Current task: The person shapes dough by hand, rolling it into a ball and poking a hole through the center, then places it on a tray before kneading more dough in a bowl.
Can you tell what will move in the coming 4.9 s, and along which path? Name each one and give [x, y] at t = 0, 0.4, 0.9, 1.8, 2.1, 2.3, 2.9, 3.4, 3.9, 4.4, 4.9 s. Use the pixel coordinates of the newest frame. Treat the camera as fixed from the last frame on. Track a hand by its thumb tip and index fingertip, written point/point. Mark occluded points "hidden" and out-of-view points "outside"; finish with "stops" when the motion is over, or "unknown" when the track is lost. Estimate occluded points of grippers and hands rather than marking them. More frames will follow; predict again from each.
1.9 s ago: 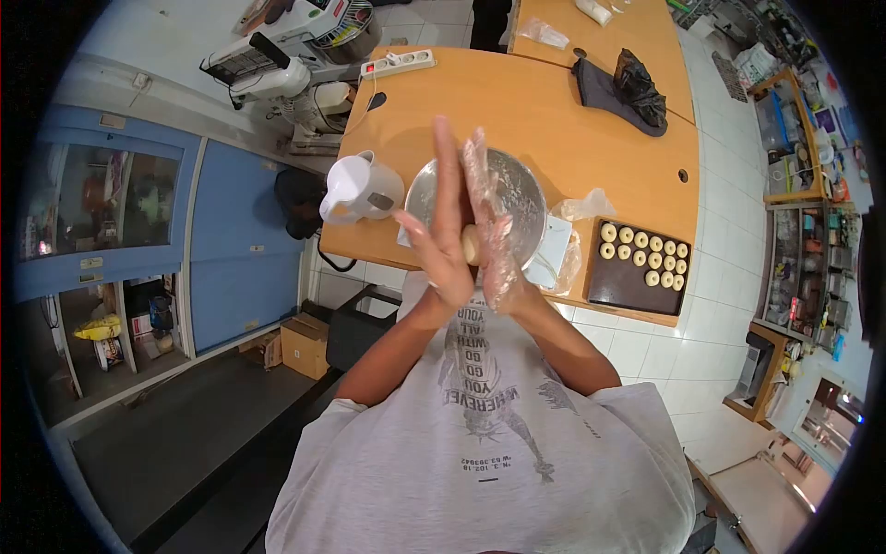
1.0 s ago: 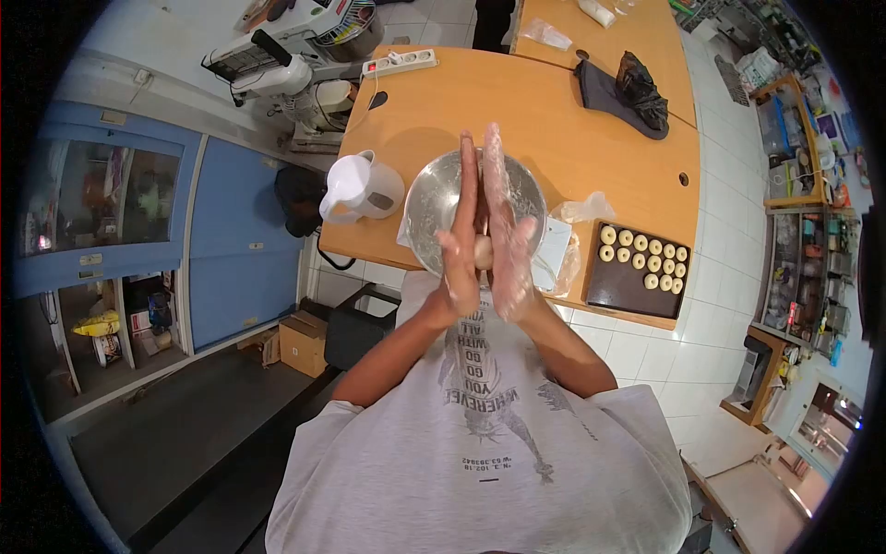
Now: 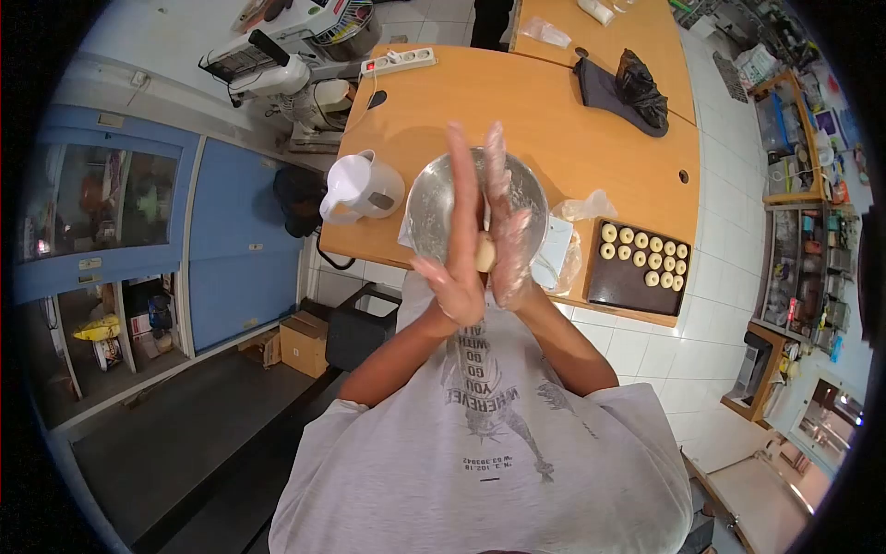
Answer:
small pale dough ball: [485, 252] [487, 257] [482, 246] [470, 238] [468, 247] [469, 247] [449, 251] [454, 254] [462, 256] [468, 254] [480, 263]
left hand: [409, 278]/[454, 131] [417, 283]/[467, 142] [424, 236]/[456, 146] [400, 219]/[447, 129] [410, 215]/[446, 148] [387, 239]/[448, 132] [348, 219]/[404, 113] [368, 221]/[413, 115] [379, 219]/[414, 114] [398, 206]/[462, 145] [419, 249]/[462, 146]
right hand: [508, 206]/[481, 152] [503, 219]/[476, 143] [484, 203]/[477, 138] [478, 208]/[469, 146] [467, 237]/[457, 158] [483, 213]/[470, 150] [463, 255]/[449, 175] [475, 260]/[464, 177] [483, 255]/[462, 171] [481, 243]/[474, 149] [447, 247]/[489, 146]

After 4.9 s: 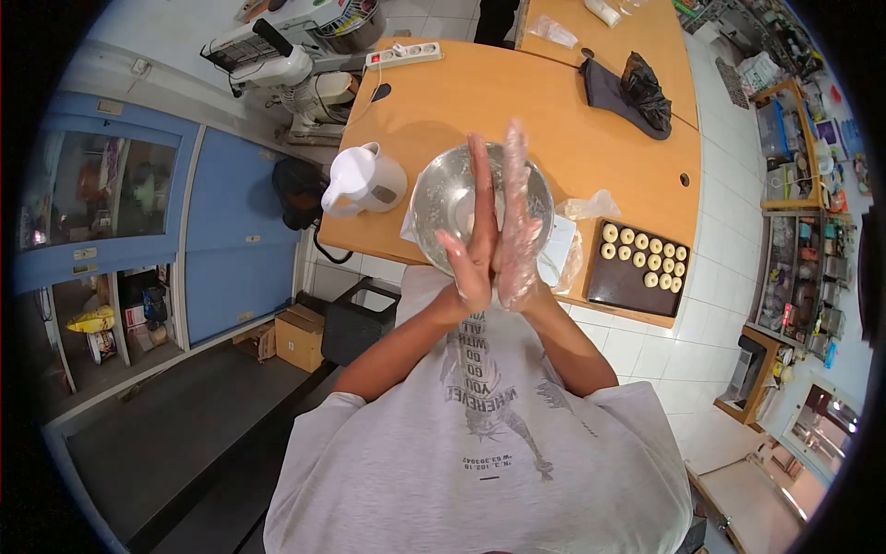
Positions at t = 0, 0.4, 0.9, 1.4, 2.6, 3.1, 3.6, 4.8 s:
left hand: [438, 242]/[478, 140] [401, 268]/[479, 129] [405, 291]/[478, 119] unknown
right hand: [465, 241]/[510, 141] [473, 259]/[509, 136] [452, 258]/[518, 131] [460, 255]/[517, 129] unknown

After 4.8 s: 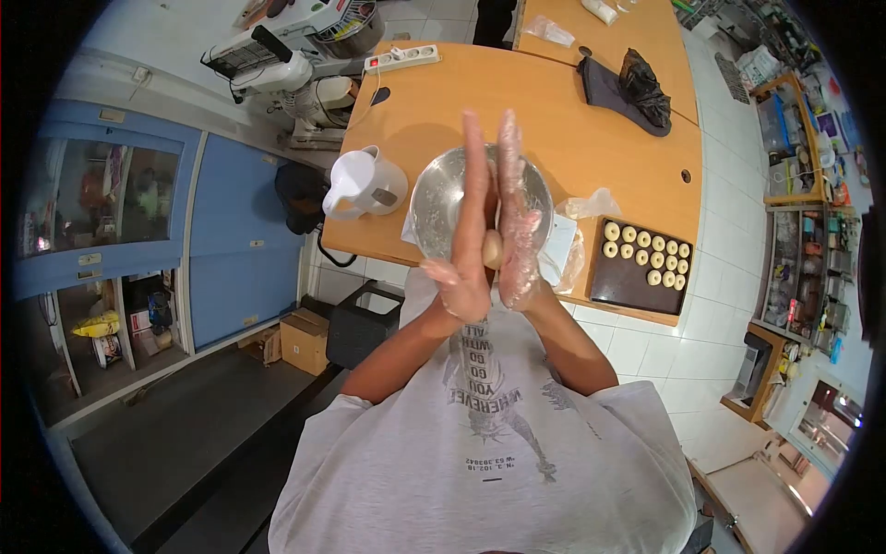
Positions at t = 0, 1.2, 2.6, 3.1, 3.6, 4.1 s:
small pale dough ball: [491, 249] [462, 252] [471, 230] [477, 222] [481, 235] [469, 247]
left hand: [427, 282]/[474, 126] [360, 225]/[418, 111] [420, 161]/[493, 142] [388, 178]/[464, 131] [375, 187]/[466, 127] [380, 198]/[479, 137]
right hand: [497, 241]/[499, 149] [481, 252]/[466, 175] [498, 240]/[496, 179] [483, 239]/[485, 204] [489, 238]/[486, 212] [480, 244]/[483, 225]

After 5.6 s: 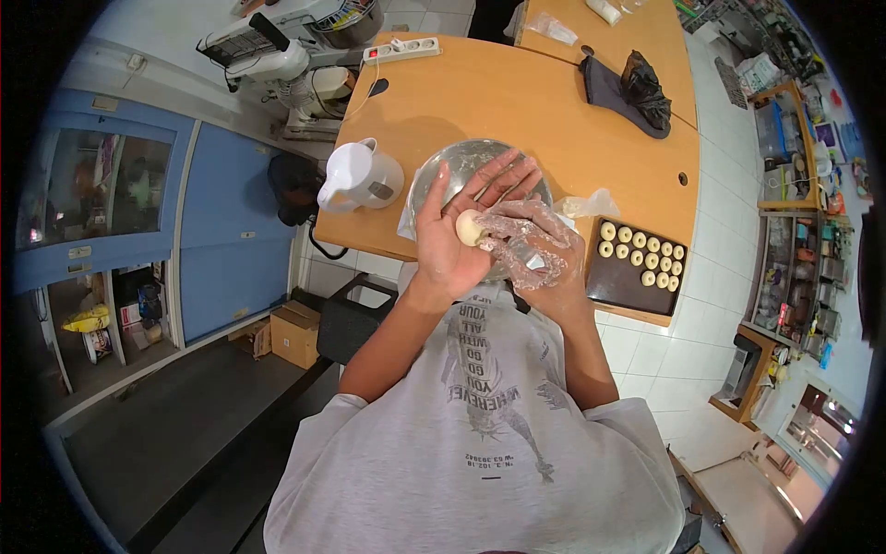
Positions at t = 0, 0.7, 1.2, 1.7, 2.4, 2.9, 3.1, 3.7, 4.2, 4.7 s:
small pale dough ball: [471, 227] [468, 236] [471, 237] [470, 244] [473, 242] [467, 239] [474, 238] [472, 242] [469, 248] [478, 241]
left hand: [441, 161]/[511, 151] [441, 165]/[504, 150] [445, 167]/[514, 160] [453, 173]/[511, 166] [456, 173]/[512, 169] [446, 170]/[502, 160] [461, 169]/[517, 166] [455, 170]/[516, 167] [447, 176]/[509, 166] [458, 174]/[519, 173]

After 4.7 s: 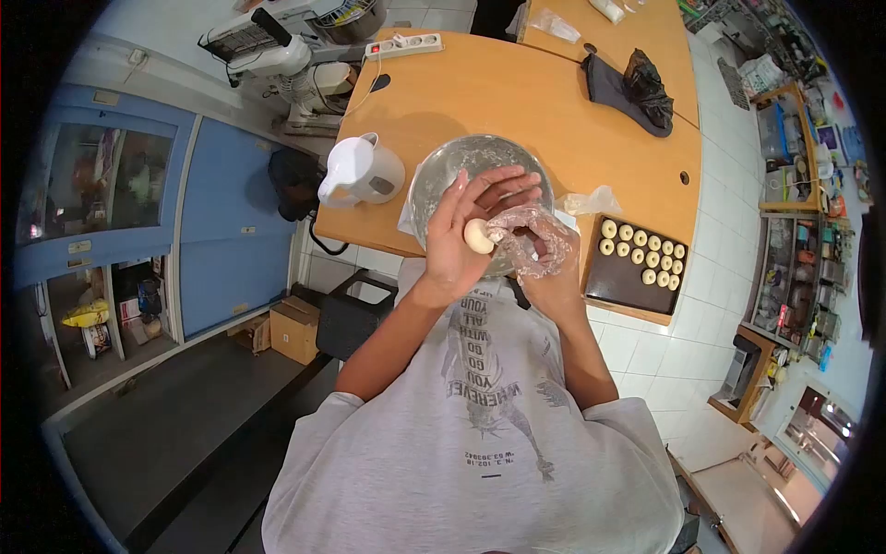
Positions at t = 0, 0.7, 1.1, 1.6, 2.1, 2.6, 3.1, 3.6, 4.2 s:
left hand: [460, 167]/[521, 168] [436, 167]/[510, 157] [430, 164]/[502, 157] [436, 167]/[496, 160] [461, 172]/[521, 179] [457, 167]/[516, 164] [465, 170]/[523, 171] [451, 187]/[501, 137] [463, 185]/[484, 156]
right hand: [500, 241]/[496, 221] [496, 227]/[493, 214] [492, 244]/[486, 222] [497, 247]/[491, 222] [509, 249]/[500, 228] [497, 250]/[491, 231] [496, 254]/[487, 234] [446, 231]/[434, 191] [472, 197]/[466, 144]

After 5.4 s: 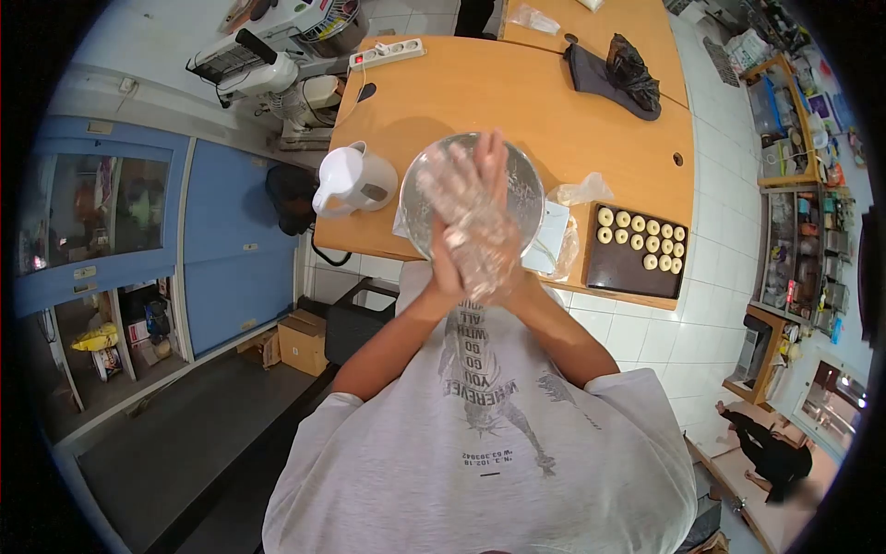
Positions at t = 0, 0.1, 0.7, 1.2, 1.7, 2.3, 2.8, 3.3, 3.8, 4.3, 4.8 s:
left hand: [420, 187]/[465, 142] [434, 188]/[479, 155] [418, 185]/[465, 140] [393, 173]/[451, 130] [436, 187]/[466, 152] [413, 187]/[461, 144] [398, 165]/[458, 136] [396, 169]/[460, 138] [401, 169]/[469, 137] [377, 173]/[459, 132] [375, 174]/[457, 132]
right hand: [479, 189]/[471, 136] [475, 189]/[467, 138] [460, 188]/[468, 137] [428, 232]/[408, 185] [435, 200]/[431, 156] [422, 220]/[419, 150] [467, 230]/[465, 175] [450, 253]/[446, 213] [453, 249]/[510, 157] [449, 243]/[506, 163] [450, 243]/[505, 164]

